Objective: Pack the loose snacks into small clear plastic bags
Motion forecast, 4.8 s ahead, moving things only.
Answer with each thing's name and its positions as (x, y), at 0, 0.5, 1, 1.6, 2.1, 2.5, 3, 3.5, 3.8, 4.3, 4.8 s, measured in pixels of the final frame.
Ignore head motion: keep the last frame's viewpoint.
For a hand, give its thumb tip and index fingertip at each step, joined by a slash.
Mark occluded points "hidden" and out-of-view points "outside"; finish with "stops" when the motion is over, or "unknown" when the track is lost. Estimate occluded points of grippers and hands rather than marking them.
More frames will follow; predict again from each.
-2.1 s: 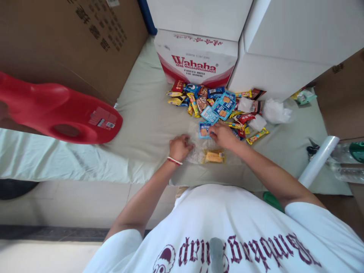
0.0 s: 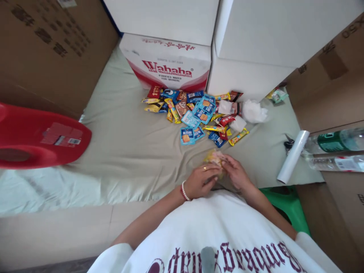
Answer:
yellow snack packet: (214, 161) (279, 108) (271, 102) stops
clear plastic wrap piece: (215, 159) (279, 107) (271, 101) stops
clear plastic wrap piece: (238, 124) (238, 124) (238, 124) (237, 126) (225, 145) (212, 165) (211, 157) (206, 151) (195, 159) (206, 157) (194, 168)
left hand: (216, 179)/(222, 173) (170, 177)/(173, 175) (173, 180)/(175, 178) (187, 171)/(190, 171) (200, 169)/(201, 165) (203, 160)/(198, 165) (204, 155)/(205, 161) (196, 166)/(192, 169) (179, 176)/(171, 173) (195, 160)/(196, 162) (161, 166)/(161, 170)
right hand: (223, 160)/(220, 156) (280, 105)/(278, 108) (276, 99)/(268, 102) (235, 136)/(236, 136) unknown

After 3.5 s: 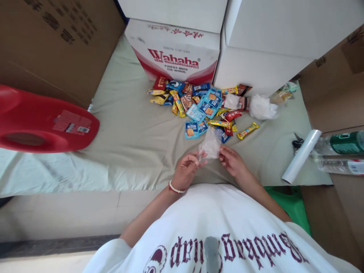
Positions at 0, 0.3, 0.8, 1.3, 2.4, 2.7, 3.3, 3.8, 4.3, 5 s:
clear plastic wrap piece: (210, 146) (198, 153) (210, 151) (197, 161) (213, 159) (204, 164) (204, 162) (201, 151) (196, 153) (208, 153)
red snack packet: (231, 115) (231, 115) (231, 115) (231, 115) (241, 111) (203, 155) (207, 155) (207, 155) (207, 155) (201, 150)
left hand: (199, 160)/(196, 163) (183, 168)/(174, 165) (198, 154)/(199, 156) (165, 158)/(165, 161) (200, 160)/(202, 147) (193, 162)/(192, 147) (180, 170)/(182, 170) (184, 147)/(176, 135) (186, 148)/(187, 147) (203, 156)/(207, 153)
right hand: (221, 149)/(221, 149) (217, 144)/(219, 144) (216, 146)/(220, 141) (216, 155)/(219, 155) (241, 114)/(241, 109) (210, 158)/(208, 153) (229, 174)/(227, 176) (207, 136)/(202, 127) (201, 147)/(200, 143) (217, 153)/(216, 148)

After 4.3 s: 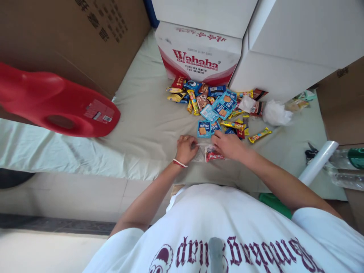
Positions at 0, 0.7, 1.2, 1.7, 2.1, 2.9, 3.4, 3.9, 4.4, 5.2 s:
clear plastic wrap piece: (206, 152) (218, 152) (209, 147) (235, 152) (315, 125) (298, 101) (308, 104) stops
red snack packet: (214, 154) (210, 150) (221, 152) (234, 155) (312, 128) (298, 103) (306, 105) stops
clear plastic wrap piece: (247, 105) (247, 105) (247, 105) (247, 105) (247, 105) (247, 105) (247, 105) (244, 104) (245, 103) (212, 143)
left hand: (196, 146)/(197, 145) (213, 155)/(217, 152) (209, 152)/(207, 141) (229, 160)/(227, 149) (178, 158)/(174, 156) (177, 165)/(178, 162) (177, 167)/(177, 163) (175, 170)/(178, 168) (197, 160)/(200, 160) (204, 142)/(201, 145)
right hand: (213, 146)/(211, 143) (228, 154)/(226, 149) (214, 152)/(210, 152) (241, 155)/(241, 149) (322, 119)/(321, 120) (292, 103)/(296, 101) (312, 86)/(306, 88) (250, 102)/(246, 104) (249, 102)/(246, 101) (238, 152)/(234, 154)

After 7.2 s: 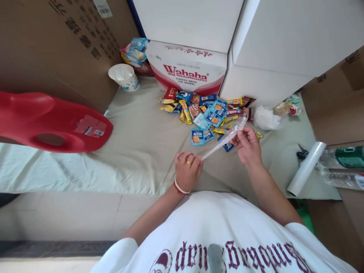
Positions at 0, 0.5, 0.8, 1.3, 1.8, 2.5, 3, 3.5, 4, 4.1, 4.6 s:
clear plastic wrap piece: (226, 139) (217, 147) (219, 146) (220, 145) (223, 156) (223, 156) (222, 150) (213, 152) (207, 155) (205, 151) (197, 150)
left hand: (202, 163)/(205, 162) (197, 164)/(198, 166) (210, 159)/(208, 151) (208, 164)/(207, 162) (205, 166)/(203, 171) (205, 174)/(202, 179) (213, 156)/(209, 160) (214, 150)/(213, 151) (200, 150)/(199, 155) (195, 150)/(193, 155) (197, 155)/(192, 161)
right hand: (237, 132)/(239, 132) (225, 132)/(228, 133) (228, 132)/(231, 133) (213, 167)/(212, 168) (232, 178)/(230, 176) (224, 158)/(223, 166) (214, 162)/(214, 164) (215, 161)/(217, 164) (215, 151)/(217, 154) (219, 150)/(220, 153) (201, 162)/(202, 161)

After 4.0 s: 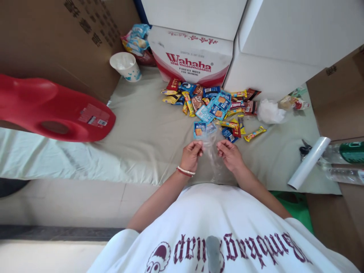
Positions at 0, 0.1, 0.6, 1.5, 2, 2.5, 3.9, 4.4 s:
clear plastic wrap piece: (209, 148) (207, 144) (199, 143) (201, 148) (197, 154) (190, 156) (190, 156) (193, 156)
brown snack packet: (197, 102) (197, 102) (197, 102) (197, 102) (197, 102) (197, 102) (184, 160) (187, 159)
light blue biscuit packets: (220, 105) (220, 105) (220, 105) (220, 105) (220, 105) (217, 104) (212, 113) (212, 113)
left hand: (203, 142)/(201, 146) (197, 141)/(195, 146) (199, 146)/(194, 152) (173, 156)/(174, 148) (182, 156)/(183, 146) (185, 178)/(182, 152) (173, 192)/(174, 169) (166, 157)/(165, 160)
right hand: (218, 143)/(219, 146) (221, 142)/(222, 146) (204, 153)/(205, 153) (212, 124)/(211, 125) (218, 180)/(209, 171) (219, 108)/(214, 106) (197, 180)/(188, 167) (213, 156)/(217, 161)

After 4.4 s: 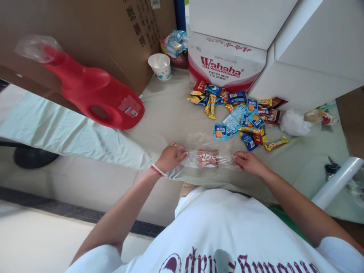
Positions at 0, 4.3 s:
white paper cup: (161, 66) (215, 145)
left hand: (187, 152)/(185, 156) (205, 143)/(213, 144)
right hand: (233, 159)/(236, 165) (249, 152)/(241, 148)

